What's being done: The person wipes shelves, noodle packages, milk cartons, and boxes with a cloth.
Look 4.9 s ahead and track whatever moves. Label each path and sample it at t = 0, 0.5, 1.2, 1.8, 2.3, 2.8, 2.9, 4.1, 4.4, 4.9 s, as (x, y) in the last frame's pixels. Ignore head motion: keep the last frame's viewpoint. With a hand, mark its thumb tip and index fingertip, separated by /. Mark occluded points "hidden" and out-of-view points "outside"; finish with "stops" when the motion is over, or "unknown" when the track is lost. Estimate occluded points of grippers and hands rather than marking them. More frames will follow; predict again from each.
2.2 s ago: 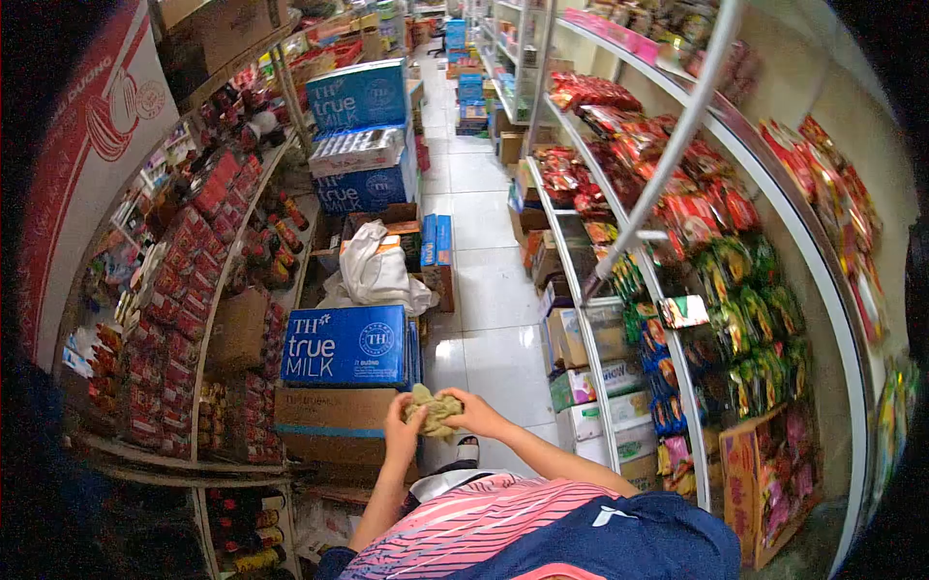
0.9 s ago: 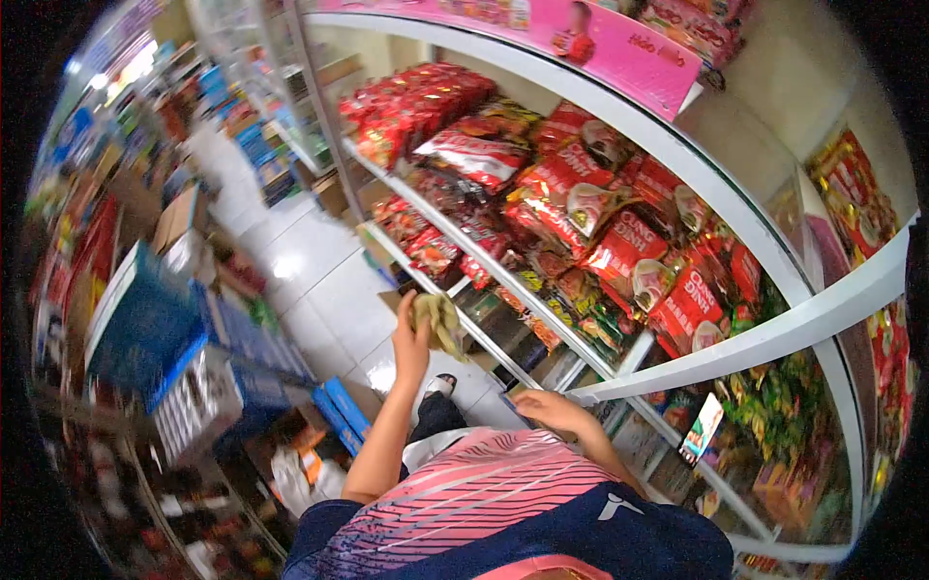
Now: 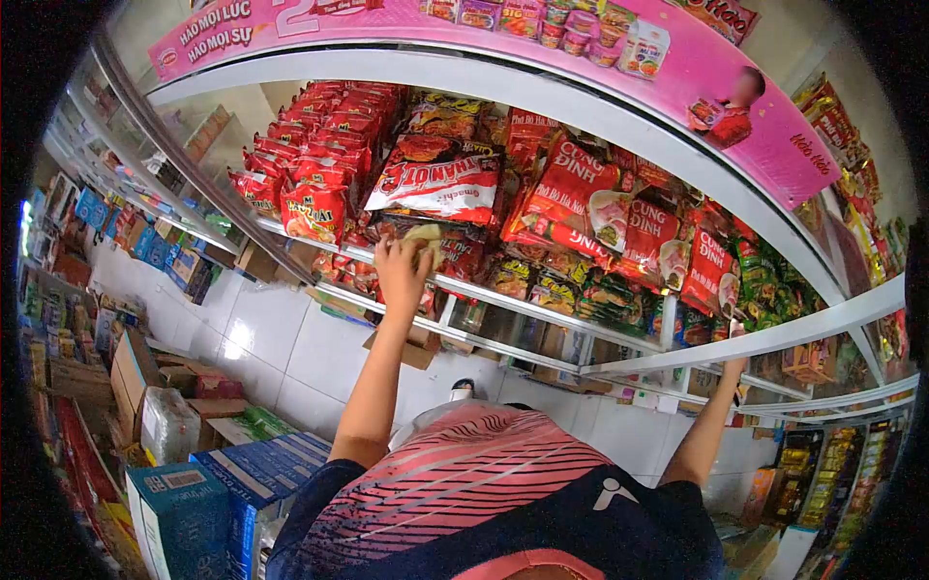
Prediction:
olive green cloth: (424, 242) (499, 263) (581, 298) (405, 248) (528, 288) (605, 332) (688, 327) (332, 3) (207, 46) (142, 78)
left hand: (427, 253)/(418, 244) (504, 284)/(496, 269) (571, 320)/(581, 298) (424, 263)/(407, 251) (526, 308)/(520, 291) (546, 320)/(577, 300) (566, 318)/(589, 285) (206, 23)/(199, 5) (167, 75)/(164, 69) (171, 82)/(164, 77)
right hand: (730, 337)/(732, 338) outside (624, 430)/(619, 419) (521, 278)/(521, 280) (543, 271)/(540, 280) (575, 363)/(597, 315) (665, 332)/(685, 287) (377, 0)/outside (230, 45)/(185, 22) (142, 77)/(133, 63)

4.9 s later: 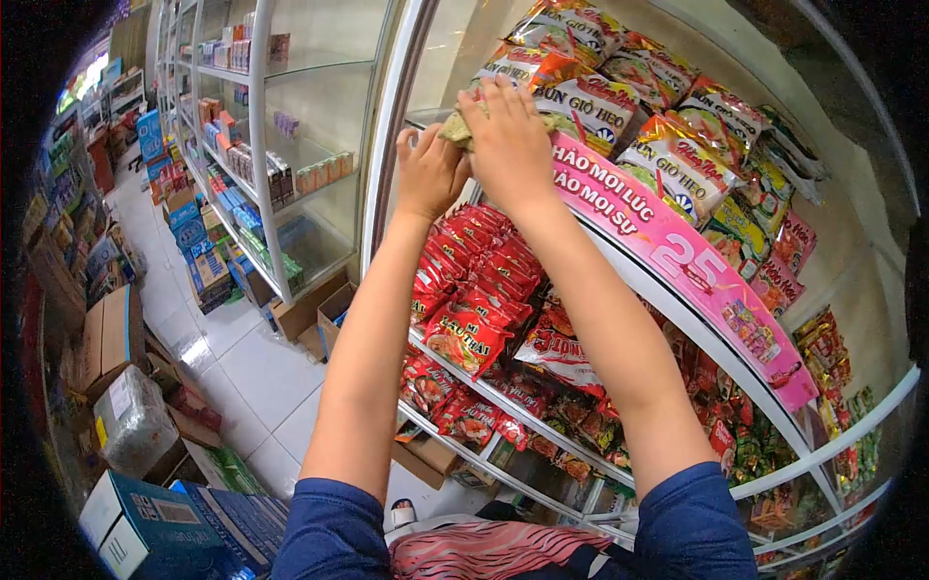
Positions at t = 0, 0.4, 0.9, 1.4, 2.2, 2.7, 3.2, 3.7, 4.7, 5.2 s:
olive green cloth: (472, 125) (632, 200) (805, 411) (725, 284) (499, 144) (520, 131) (758, 337) (805, 381) (523, 143) (514, 459)
left hand: (471, 152)/(461, 135) (463, 154)/(454, 130) (465, 153)/(456, 128) (467, 153)/(460, 132) (466, 154)/(476, 119) (456, 156)/(463, 120) (441, 149)/(453, 117) (762, 414)/(788, 388) (523, 141)/(508, 117) (528, 448)/(495, 436)
right hand: (476, 126)/(469, 93) (651, 217)/(649, 168) (798, 404)/(820, 393) (700, 293)/(744, 251) (502, 143)/(507, 104) (494, 147)/(498, 114) (754, 344)/(764, 312) (784, 407)/(821, 368) (805, 387)/(809, 378) (791, 438)/(800, 421)

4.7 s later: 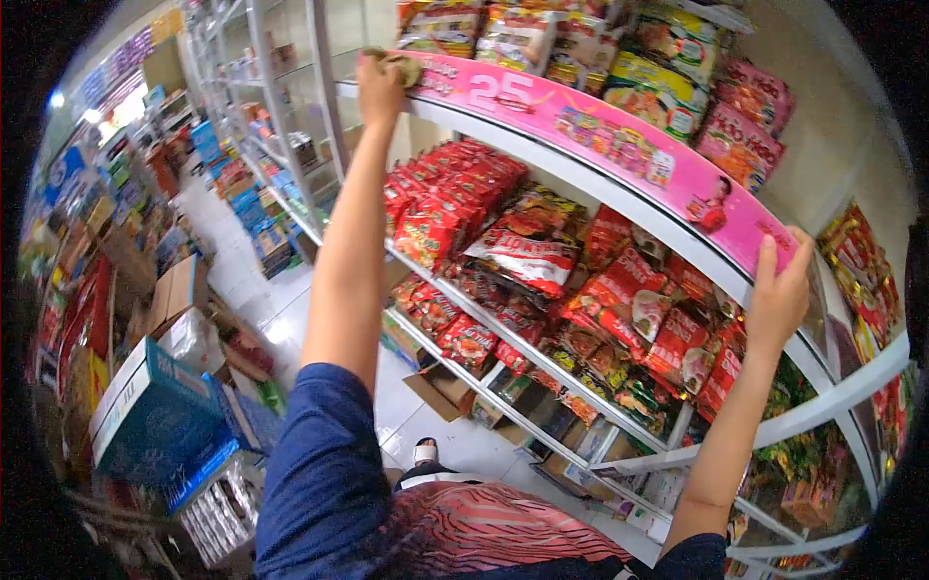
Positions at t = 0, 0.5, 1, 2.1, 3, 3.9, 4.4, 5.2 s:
olive green cloth: (395, 68) (408, 315) (185, 362) (97, 448) (124, 378) (122, 380) (108, 472) (132, 460)
white and light blue TH true MILK box: (157, 413) (157, 413) (157, 413) (144, 425) (139, 412) (135, 405) (133, 414) (114, 390)
left hand: (390, 67)/(379, 56) (411, 299)/(397, 294) (188, 360)/(179, 365) (99, 445)/(95, 454) (129, 378)/(124, 385) (128, 380)/(122, 385) (104, 465)/(108, 477) (133, 453)/(135, 462)
right hand: (772, 234)/(785, 229) (738, 297)/(748, 267) (284, 349)/(278, 346) (139, 359)/(135, 361) (108, 274)/(101, 275) (93, 176)/(77, 164) (135, 361)/(123, 359) (140, 365)/(134, 367)

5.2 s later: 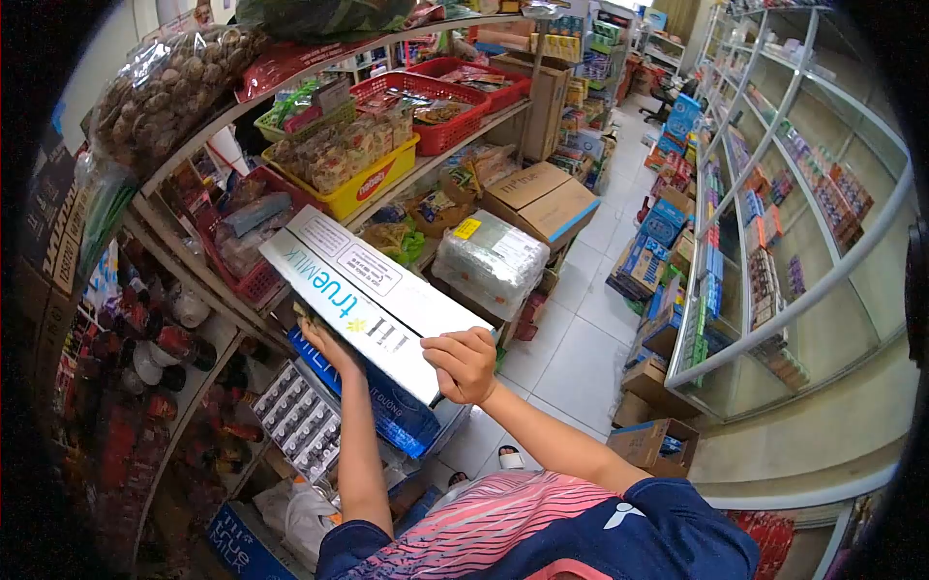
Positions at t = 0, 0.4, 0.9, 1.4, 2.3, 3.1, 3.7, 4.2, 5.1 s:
olive green cloth: (306, 316) (402, 406) (421, 374) (507, 315) (459, 333) (360, 241) (333, 224) (351, 264) (488, 334)
white and light blue TH true MILK box: (370, 302) (371, 311) (364, 321) (381, 310) (361, 299) (356, 313) (354, 321) (350, 323) (360, 316)
left hand: (315, 322)/(308, 315) (408, 401)/(393, 388) (411, 414)/(414, 359) (454, 394)/(427, 355) (464, 349)/(438, 345) (449, 349)/(437, 341) (447, 345)/(436, 339) (443, 343)/(438, 344) (460, 358)/(458, 356)
right hand: (442, 366)/(430, 353) (440, 367)/(432, 357) (426, 431)/(427, 359) (514, 316)/(511, 301) (451, 317)/(427, 306) (363, 223)/(344, 221) (332, 221)/(325, 214) (352, 275)/(346, 272) (490, 336)/(483, 331)

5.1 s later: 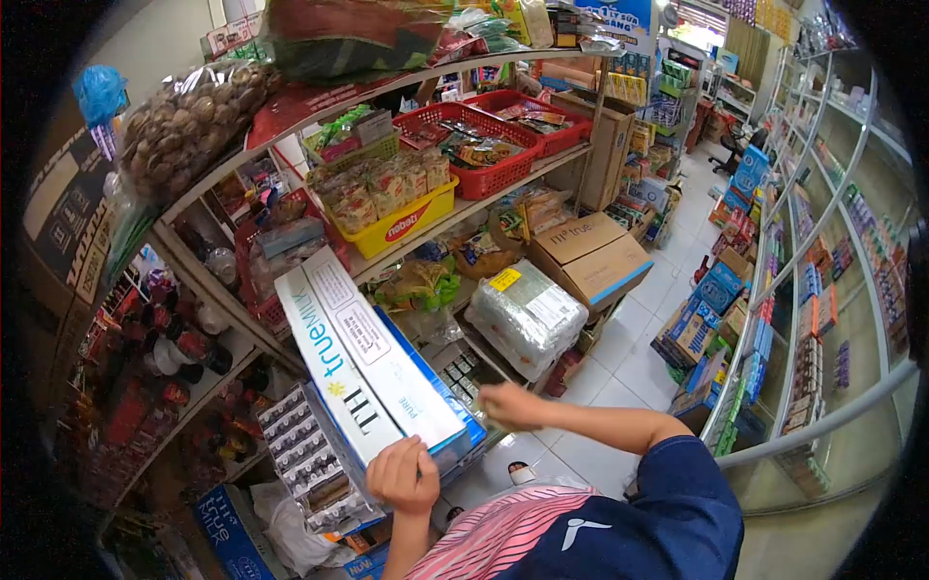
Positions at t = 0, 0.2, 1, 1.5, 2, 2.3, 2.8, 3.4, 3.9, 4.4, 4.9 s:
olive green cloth: (488, 407) (459, 390) (379, 459) (398, 483) (418, 506) (537, 431) (673, 291) (714, 235) (711, 179) (692, 150) (654, 108)
white and light blue TH true MILK box: (366, 362) (369, 358) (407, 338) (382, 353) (372, 370) (636, 139) stops
left hand: (421, 450)/(422, 445) (419, 465)/(405, 437) (377, 469)/(377, 454) (323, 363)/(334, 353) (420, 503)/(419, 496) (505, 452)/(507, 443) (663, 291)/(667, 281) (707, 223)/(706, 227) (713, 161)/(713, 167) (674, 146)/(670, 147) (659, 109)/(656, 100)
right hand: (489, 411)/(484, 404) (458, 391)/(463, 375) (380, 459)/(378, 448) (388, 459)/(387, 451) (495, 479)/(488, 472) (595, 419)/(588, 407) (689, 293)/(688, 286) (730, 246)/(728, 241) (708, 193)/(704, 193) (696, 144)/(693, 142) (653, 106)/(654, 103)

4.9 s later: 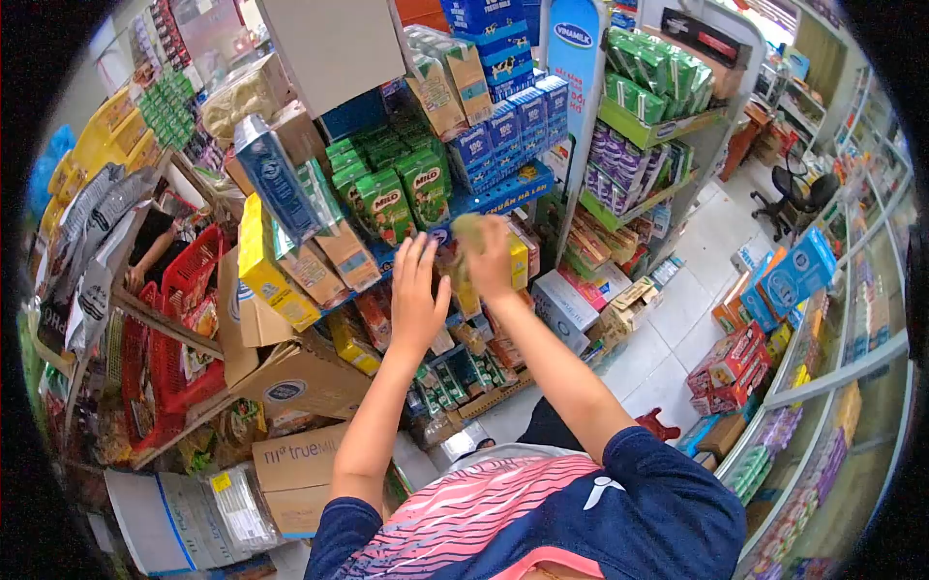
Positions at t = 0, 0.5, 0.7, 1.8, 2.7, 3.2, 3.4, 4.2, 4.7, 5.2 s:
olive green cloth: (467, 244) (497, 238) (533, 222) (538, 208) (533, 215) (537, 206) (518, 223) (520, 221) (532, 211) (493, 216)
left hand: (444, 277)/(434, 243) (434, 261)/(427, 232) (433, 260)/(426, 229) (437, 249)/(426, 231) (439, 245)/(427, 229) (438, 239)/(430, 226) (432, 253)/(419, 235) (425, 293)/(394, 267) (430, 293)/(406, 267) (483, 228)/(472, 213)
right hand: (466, 236)/(479, 220) (502, 237)/(501, 228) (527, 212)/(538, 206) (545, 183)/(554, 183) (527, 198)/(538, 196) (530, 194)/(540, 188) (509, 211)/(521, 205) (520, 197)/(527, 200) (526, 196)/(536, 196) (527, 205)/(522, 210)

